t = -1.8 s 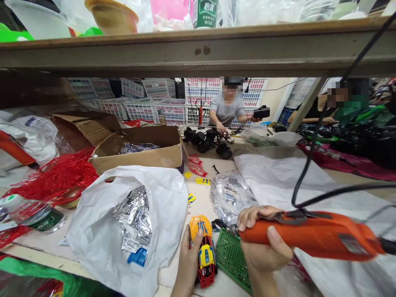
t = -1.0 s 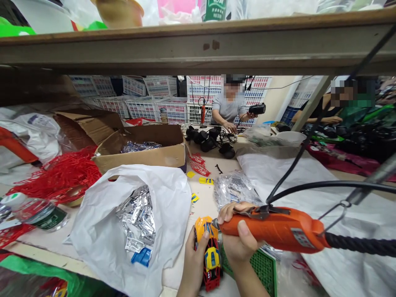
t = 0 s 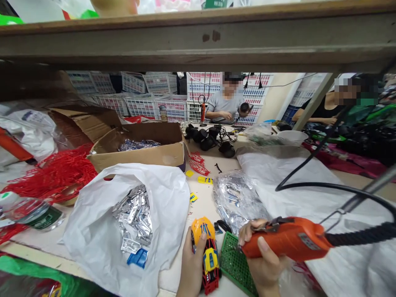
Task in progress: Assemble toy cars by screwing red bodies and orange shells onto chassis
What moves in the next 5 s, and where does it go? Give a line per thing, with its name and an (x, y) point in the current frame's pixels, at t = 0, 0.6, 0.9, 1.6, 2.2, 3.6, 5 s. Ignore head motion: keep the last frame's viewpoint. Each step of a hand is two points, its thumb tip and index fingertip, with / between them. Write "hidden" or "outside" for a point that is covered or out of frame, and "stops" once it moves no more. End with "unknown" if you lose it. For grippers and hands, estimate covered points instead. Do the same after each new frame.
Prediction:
orange electric screwdriver: (285, 239) (277, 246) (324, 266) (287, 244) (298, 240) (286, 246) hidden
left hand: (203, 229)/(201, 223) (202, 229)/(199, 223) (204, 229)/(202, 223) (202, 228)/(201, 222) (201, 228)/(199, 220) (202, 231)/(198, 220) (200, 229)/(194, 219)
right hand: (259, 235)/(254, 227) (255, 238)/(251, 233) (289, 251)/(274, 234) (256, 234)/(248, 226) (266, 232)/(258, 221) (259, 240)/(245, 225) unknown

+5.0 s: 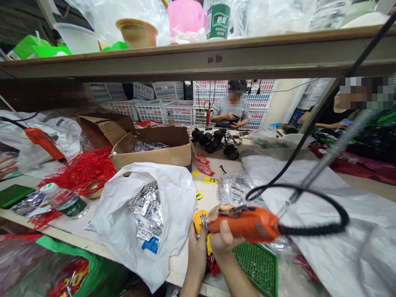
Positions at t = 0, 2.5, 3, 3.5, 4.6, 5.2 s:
black toy car chassis: hidden (189, 240) (198, 205) hidden (213, 193) (212, 193)
red lattice car body: (204, 166) (204, 166) (212, 167) (228, 185) (215, 192) (212, 191)
left hand: (206, 222)/(200, 215) (183, 224)/(199, 235) (192, 188)/(200, 193) unknown

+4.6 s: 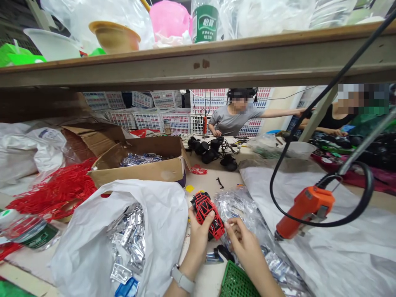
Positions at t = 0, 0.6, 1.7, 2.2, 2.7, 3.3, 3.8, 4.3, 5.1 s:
black toy car chassis: (207, 217) (206, 216) (208, 218) (210, 220) (217, 229) (218, 230) (218, 232) (215, 222) (216, 217)
red lattice car body: (209, 214) (206, 214) (208, 216) (209, 217) (215, 226) (216, 227) (216, 229) (215, 220) (217, 215)
silver side panel: hidden hidden hidden (239, 213) (230, 219) (229, 224) (229, 226) (240, 219) (243, 215)
left hand: (212, 209)/(201, 205) (208, 206)/(203, 202) (211, 209)/(205, 203) (211, 209)/(212, 208) (217, 217)/(222, 216) (217, 218)/(224, 219) (219, 218)/(223, 221) (218, 214)/(212, 206) (211, 206)/(211, 205)
right hand: (224, 223)/(224, 228) (221, 225)/(217, 228) (233, 216)/(232, 214) (237, 214)/(237, 214) (232, 220)/(227, 217) (234, 222)/(229, 226) (231, 226)/(230, 225) (243, 219)/(242, 222) (244, 215)/(244, 217)

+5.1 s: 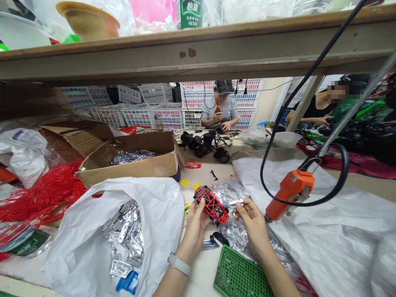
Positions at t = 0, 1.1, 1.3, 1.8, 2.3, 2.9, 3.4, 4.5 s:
orange electric screwdriver: (289, 194) (289, 194) (289, 194) (289, 194) (289, 194) (289, 194) (287, 246) (275, 260)
black toy car chassis: (211, 207) (215, 221) (216, 220) (212, 213) (207, 216) (205, 248) (198, 270) (205, 282)
red lattice car body: (212, 205) (213, 220) (216, 218) (213, 211) (207, 214) (193, 247) (188, 270) (195, 284)
silver side panel: (235, 203) (224, 217) (226, 217) hidden hidden (203, 246) (197, 265) (204, 277)
left hand: (205, 197)/(206, 197) (209, 199)/(218, 203) (211, 201)/(212, 198) (211, 203)/(204, 197) (217, 208)/(205, 201) (199, 237)/(198, 213) (192, 255)/(190, 231) (198, 265)/(191, 236)
right hand: (236, 202)/(236, 205) (225, 210)/(227, 200) (225, 210)/(223, 208) (224, 211)/(220, 203) (221, 215)/(212, 209) (306, 207)/(292, 203) (258, 242)/(260, 233) (250, 257)/(247, 246)

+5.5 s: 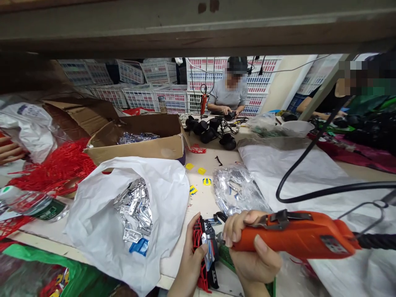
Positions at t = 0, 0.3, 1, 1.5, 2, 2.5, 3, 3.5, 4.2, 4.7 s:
orange electric screwdriver: (291, 234) (285, 233) (281, 237) (322, 262) (305, 255) (301, 259) (296, 225) (296, 184) stops
black toy car chassis: (208, 253) (208, 254) (208, 250) (208, 250) (207, 251) (206, 250) (202, 247) (195, 252) (102, 268) (126, 246)
red lattice car body: (199, 253) (200, 254) (199, 250) (200, 251) (199, 251) (197, 250) (194, 244) (187, 252) (105, 255) (126, 236)
silver side panel: (209, 251) (210, 251) (207, 246) (208, 247) (208, 247) (206, 245) (203, 242) (198, 244) hidden hidden
left hand: (205, 239)/(199, 215) (205, 240)/(199, 216) (203, 236)/(197, 212) (204, 239)/(197, 212) (204, 239)/(198, 212) (203, 238)/(196, 213) (198, 227)/(189, 212) (183, 230)/(180, 222) (83, 256)/(81, 250) (121, 240)/(115, 235)
right hand: (258, 235)/(249, 224) (257, 234)/(245, 223) (254, 234)/(250, 225) (289, 253)/(274, 236) (279, 256)/(262, 238) (263, 255)/(251, 241) (304, 270)/(296, 242) (303, 276)/(290, 269) (133, 222)/(138, 215) (157, 226)/(145, 215)

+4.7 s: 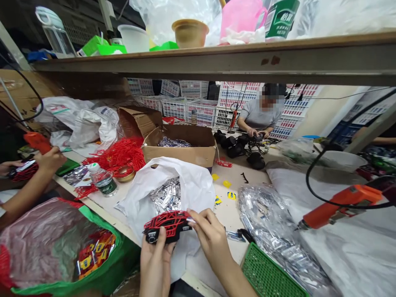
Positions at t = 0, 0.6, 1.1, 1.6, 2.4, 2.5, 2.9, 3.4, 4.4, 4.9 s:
black toy car chassis: (167, 230) (214, 235) (221, 231) (222, 237) (229, 230) (231, 229) (236, 232) (230, 238) (227, 245) (224, 244)
red lattice car body: (168, 222) (215, 223) (220, 223) (220, 227) (225, 224) (227, 223) (236, 228) (250, 242) (221, 245) (219, 244)
silver side panel: hidden hidden hidden hidden hidden hidden (223, 215) (234, 242) hidden hidden
silver side panel: (191, 222) (240, 235) (246, 241) (241, 243) (245, 237) (246, 236) (255, 242) (250, 242) (242, 243) (242, 243)
left hand: (166, 223)/(158, 219) (214, 235)/(200, 215) (222, 241)/(208, 228) (232, 255)/(217, 242) (220, 245)/(217, 229) (224, 247)/(221, 231) (236, 253)/(233, 246) (244, 270)/(246, 273) (231, 252)/(201, 216) (229, 249)/(199, 217)
right hand: (193, 221)/(183, 209) (240, 242)/(244, 223) (254, 241)/(244, 246) (250, 243)/(242, 255) (244, 255)/(242, 251) (249, 255)/(245, 252) (256, 243)/(261, 240) (258, 242)/(250, 228) (243, 252)/(241, 240) (246, 261)/(248, 247)

